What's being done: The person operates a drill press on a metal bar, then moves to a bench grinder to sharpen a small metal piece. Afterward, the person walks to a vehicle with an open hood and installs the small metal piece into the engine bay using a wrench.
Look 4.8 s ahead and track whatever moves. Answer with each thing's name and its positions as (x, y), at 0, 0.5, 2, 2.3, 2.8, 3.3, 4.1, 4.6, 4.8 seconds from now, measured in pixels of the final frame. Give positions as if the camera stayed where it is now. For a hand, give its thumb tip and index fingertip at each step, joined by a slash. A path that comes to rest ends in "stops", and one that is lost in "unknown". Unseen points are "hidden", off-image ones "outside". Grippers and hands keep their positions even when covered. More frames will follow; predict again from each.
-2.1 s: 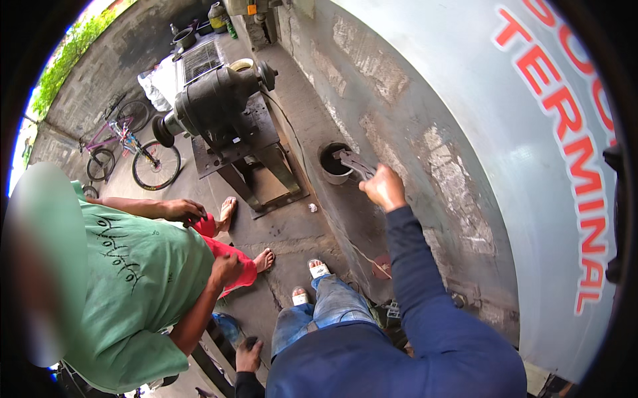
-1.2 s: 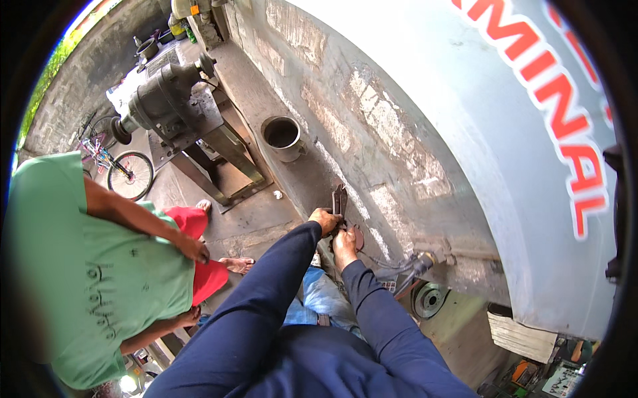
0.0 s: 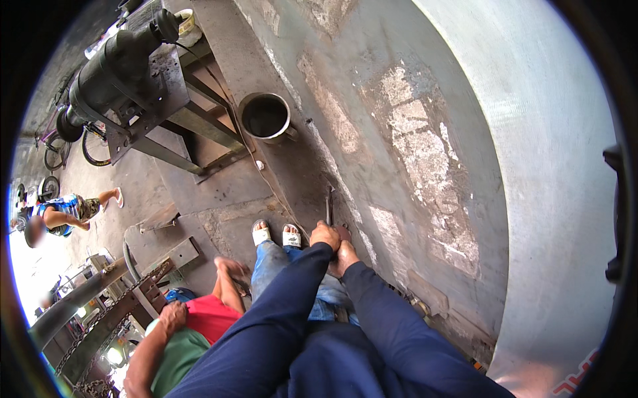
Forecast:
small dark metal bracket: (330, 189) (321, 184) (287, 204) (239, 224) (198, 175) (231, 139) (286, 91) (216, 59) (205, 62)
left hand: (335, 227)/(322, 228) (332, 234)/(328, 232) (285, 207)/(283, 203) (223, 223)/(228, 219) (150, 176)/(163, 171) (142, 177)/(151, 178) (142, 120)/(155, 117) (175, 107)/(191, 110) (190, 66)/(205, 68)
right hand: (339, 235)/(322, 234) (337, 234)/(328, 234) (306, 214)/(304, 219) (247, 217)/(243, 218) (192, 172)/(200, 179) (282, 128)/(287, 128) (284, 95)/(293, 94) (214, 61)/(218, 62) (200, 62)/(209, 64)

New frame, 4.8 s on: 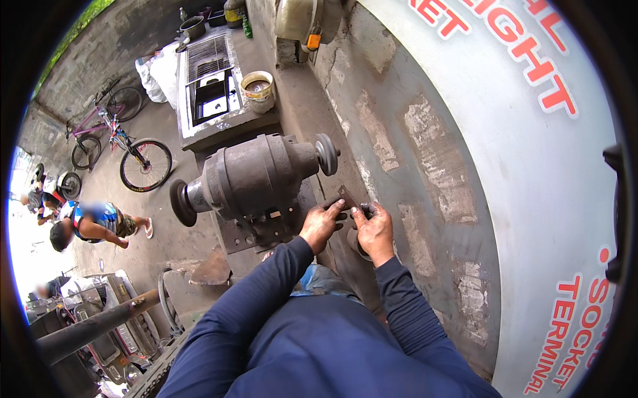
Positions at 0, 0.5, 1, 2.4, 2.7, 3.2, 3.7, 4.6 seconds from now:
small dark metal bracket: (354, 205) (344, 191) (343, 190) (333, 193) (338, 193) (336, 193) (338, 191) (341, 190)
left hand: (342, 205)/(346, 203) (339, 188)/(350, 193) (340, 187)/(349, 193) (333, 193)/(331, 192) (337, 192)/(335, 192) (338, 193)/(339, 200) (340, 191)/(344, 202) (342, 190)/(349, 199)
right hand: (355, 209)/(358, 209) (345, 198)/(354, 198) (345, 198)/(353, 197) (338, 200)/(333, 198) (341, 199)/(337, 198) (341, 202)/(341, 204) (343, 203)/(347, 202) (347, 202)/(352, 199)

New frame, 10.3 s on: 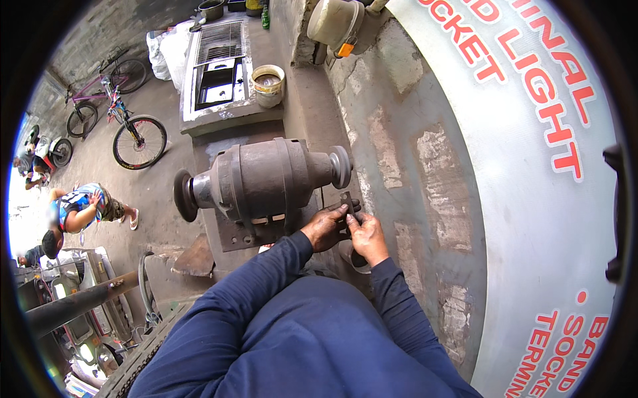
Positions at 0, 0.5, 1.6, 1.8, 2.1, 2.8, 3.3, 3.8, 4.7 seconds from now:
right hand: (348, 215)/(352, 221) (348, 212)/(355, 215) (351, 213)/(357, 214) (353, 212)/(358, 213) (353, 211)/(359, 211) (354, 212)/(359, 213) (354, 210)/(358, 211) stops

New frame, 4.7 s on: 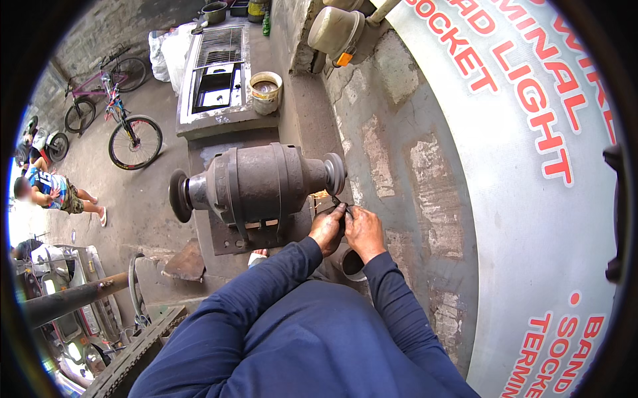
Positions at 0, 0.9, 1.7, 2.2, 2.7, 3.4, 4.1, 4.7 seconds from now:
small dark metal bracket: (340, 204) (339, 208) (346, 210) (338, 208) (355, 219) (340, 208) stops
left hand: (341, 204)/(350, 210) (343, 208)/(346, 214) (342, 206)/(353, 213) (333, 204)/(343, 210) (346, 226)/(344, 229) (336, 216)/(343, 213) (336, 203)/(348, 207) (339, 204)/(350, 209)
right hand: (347, 215)/(352, 214) (342, 217)/(337, 224) (343, 218)/(340, 223) (335, 216)/(332, 222) (357, 216)/(353, 217) (340, 216)/(347, 215) stops

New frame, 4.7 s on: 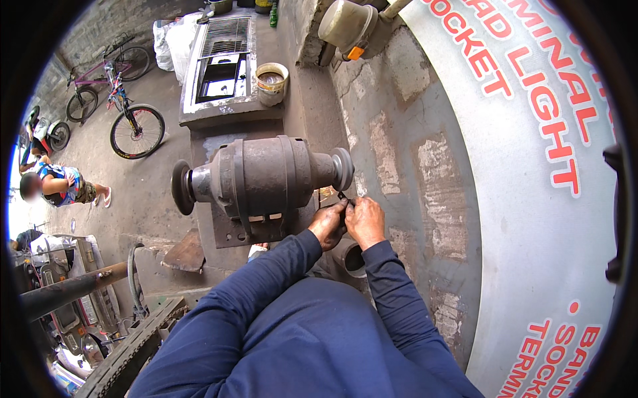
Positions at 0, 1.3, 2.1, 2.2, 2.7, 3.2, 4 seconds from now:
small dark metal bracket: (345, 199) (343, 198) hidden hidden hidden hidden (376, 243)
left hand: (344, 200)/(355, 205) (342, 197)/(353, 202) (313, 268)/(315, 264) (304, 274)/(313, 267) (309, 267)/(315, 261) (317, 268)/(310, 260) (348, 243)/(346, 246)
right hand: (349, 207)/(355, 208) (349, 204)/(355, 203) (344, 260)/(344, 259) (341, 259)/(342, 255) (347, 252)/(349, 249) (349, 254)/(351, 252) (375, 250)/(380, 247)

